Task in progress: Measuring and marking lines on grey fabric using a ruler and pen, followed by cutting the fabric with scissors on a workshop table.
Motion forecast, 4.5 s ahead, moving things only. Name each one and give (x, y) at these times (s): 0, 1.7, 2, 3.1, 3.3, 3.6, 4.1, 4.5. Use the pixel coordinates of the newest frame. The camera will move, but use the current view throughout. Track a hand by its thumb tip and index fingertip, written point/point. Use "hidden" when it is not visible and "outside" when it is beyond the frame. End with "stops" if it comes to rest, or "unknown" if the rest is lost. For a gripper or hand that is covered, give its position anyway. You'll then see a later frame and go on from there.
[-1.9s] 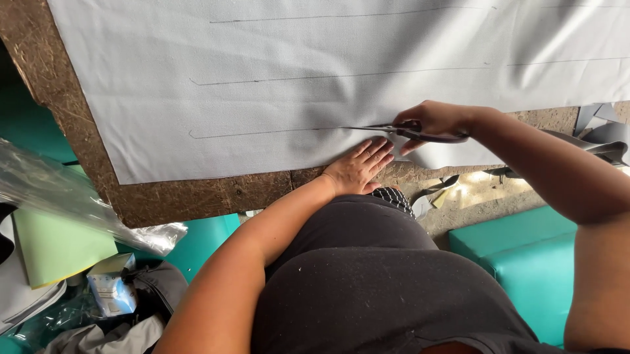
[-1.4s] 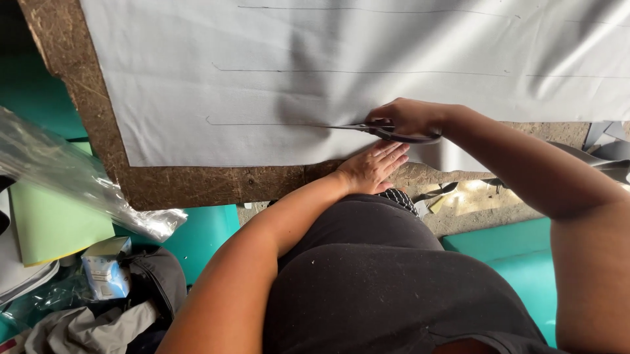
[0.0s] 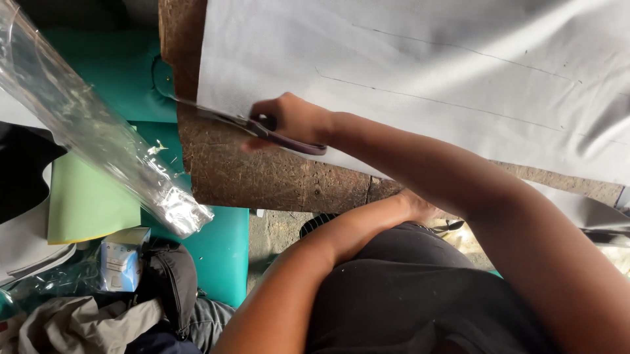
large dark-handled scissors: (254, 127) (574, 196) (577, 226) (620, 322) outside outside outside outside
large grey fabric sheet: (433, 79) (433, 79) (433, 79) (433, 79) (433, 79) (433, 79) outside outside
right hand: (243, 149)/(253, 130) (570, 184)/(568, 185) (580, 213)/(573, 211) (622, 316)/(613, 312) outside outside outside outside

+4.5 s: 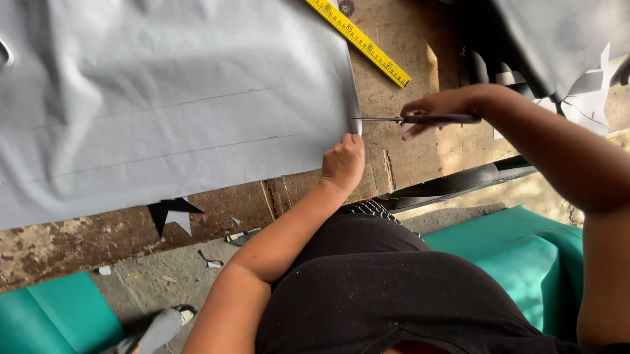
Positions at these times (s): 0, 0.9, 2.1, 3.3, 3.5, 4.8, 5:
large dark-handled scissors: (415, 119) (366, 127) (269, 156) (208, 166) (204, 169) (143, 180) (125, 185)
large grey fabric sheet: (162, 98) (159, 114) (96, 134) (26, 151) (27, 152) outside outside
long grey fabric strip: hidden (340, 148) (337, 173) (267, 187) (249, 185) (215, 193) (215, 190)
left hand: (359, 148)/(358, 149) (368, 154)/(368, 155) (383, 188)/(377, 194) (159, 191)/(154, 178) (168, 180)/(166, 166) (183, 198)/(195, 187) (182, 199)/(194, 188)
right hand: (401, 141)/(398, 118) (362, 150)/(361, 131) (255, 184)/(262, 151) (200, 187)/(217, 178) (192, 190)/(210, 173) (128, 207)/(149, 179) (107, 210)/(134, 185)

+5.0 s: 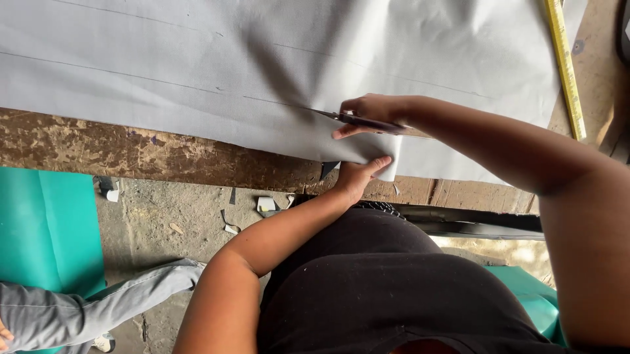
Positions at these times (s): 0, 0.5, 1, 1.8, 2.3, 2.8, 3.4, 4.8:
large dark-handled scissors: (352, 120) (331, 109) (314, 112) (310, 101) (300, 111) (289, 115) (205, 102) (58, 92)
large grey fabric sheet: (285, 64) (171, 14) stops
long grey fabric strip: (423, 157) (380, 151) (362, 153) (362, 151) (349, 165) (351, 169) (302, 156) (194, 170)
left hand: (393, 154)/(377, 148) (316, 173)/(324, 152) (302, 145)/(309, 126) (296, 127)/(303, 103) (307, 139)/(314, 138) (319, 148)/(317, 147) (318, 172)/(319, 174) (139, 166)/(143, 152)
right hand: (334, 138)/(345, 123) (313, 128)/(326, 126) (299, 133)/(310, 118) (296, 121)/(305, 112) (287, 127)/(299, 124) (277, 131)/(280, 112) (184, 124)/(199, 102) (35, 106)/(70, 100)

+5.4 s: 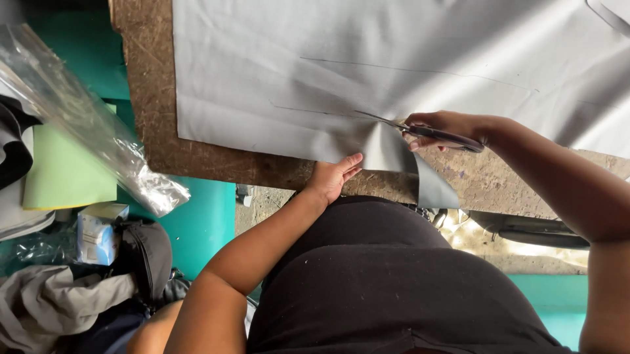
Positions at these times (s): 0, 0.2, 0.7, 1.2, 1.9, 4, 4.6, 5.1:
large dark-handled scissors: (415, 130) (408, 130) (370, 130) (297, 124) (289, 65) hidden outside outside
large grey fabric sheet: (394, 69) (394, 67) (388, 51) (381, 46) (379, 16) (379, 16) outside outside
long grey fabric strip: (408, 167) (404, 168) (374, 165) (352, 167) (326, 144) hidden hidden hidden
left hand: (362, 157)/(353, 149) (358, 161)/(350, 153) (355, 168)/(343, 158) (346, 180)/(335, 173) (317, 169)/(320, 156) outside outside outside
right hand: (410, 146)/(405, 131) (399, 146)/(397, 132) (360, 151)/(362, 134) (274, 146)/(283, 124) (288, 81)/(280, 93) outside outside outside

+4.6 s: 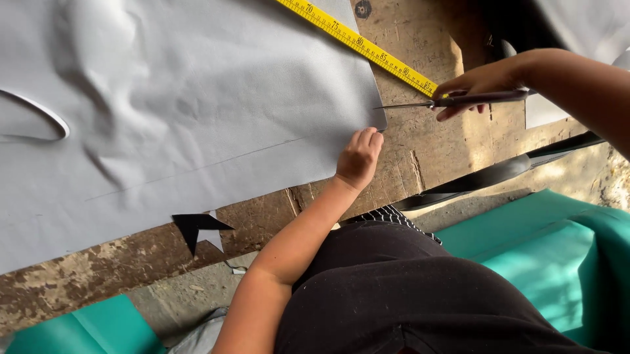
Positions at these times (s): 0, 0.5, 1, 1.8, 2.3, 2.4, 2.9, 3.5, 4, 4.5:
large dark-handled scissors: (448, 101) (426, 108) (406, 119) (339, 149) (299, 168) (285, 169) (235, 190) (191, 196) (178, 210) (170, 207)
large grey fabric sheet: (172, 108) (177, 126) (171, 134) (198, 109) stops
long grey fabric strip: hidden hidden (360, 151) (366, 166) (363, 172) (361, 174) (329, 187) (286, 202) (266, 219) (238, 223)
left hand: (383, 141)/(379, 139) (385, 152)/(388, 144) (391, 161)/(393, 162) (411, 180)/(411, 177) (419, 190)/(422, 183) (421, 193)/(426, 187) (426, 211)/(432, 210) (326, 249)/(329, 240) (209, 213)/(199, 206) (158, 224)/(174, 224)
right hand: (441, 116)/(429, 107) (422, 128)/(416, 117) (402, 144)/(398, 123) (335, 178)/(333, 151) (294, 194)/(298, 167) (280, 197)/(285, 169) (223, 219)/(235, 190) (185, 219)/(202, 200) (166, 235)/(191, 210) (158, 231)/(184, 218)

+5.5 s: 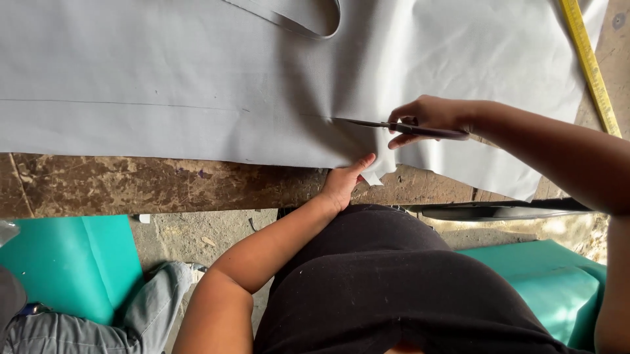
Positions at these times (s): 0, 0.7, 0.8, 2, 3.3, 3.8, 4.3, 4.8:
large dark-handled scissors: (402, 128) (325, 127) (312, 125) (224, 125) (114, 129) outside outside outside
large grey fabric sheet: (285, 74) (257, 75) (254, 74) (116, 60) outside stops
long grey fabric strip: (453, 162) (426, 164) (425, 163) (302, 161) (226, 162) (183, 160) (108, 156) (104, 167)
left hand: (374, 159)/(365, 154) (373, 168)/(365, 165) (373, 171)/(365, 167) (188, 156)/(182, 150) (193, 174)/(200, 168) (202, 179)/(206, 178) (207, 189)/(210, 181) (25, 146)/(19, 136)
right hand: (392, 150)/(391, 133) (316, 151)/(324, 131) (306, 151)/(315, 131) (205, 144)/(224, 126) (99, 150)/(117, 131) outside/(5, 131) outside outside

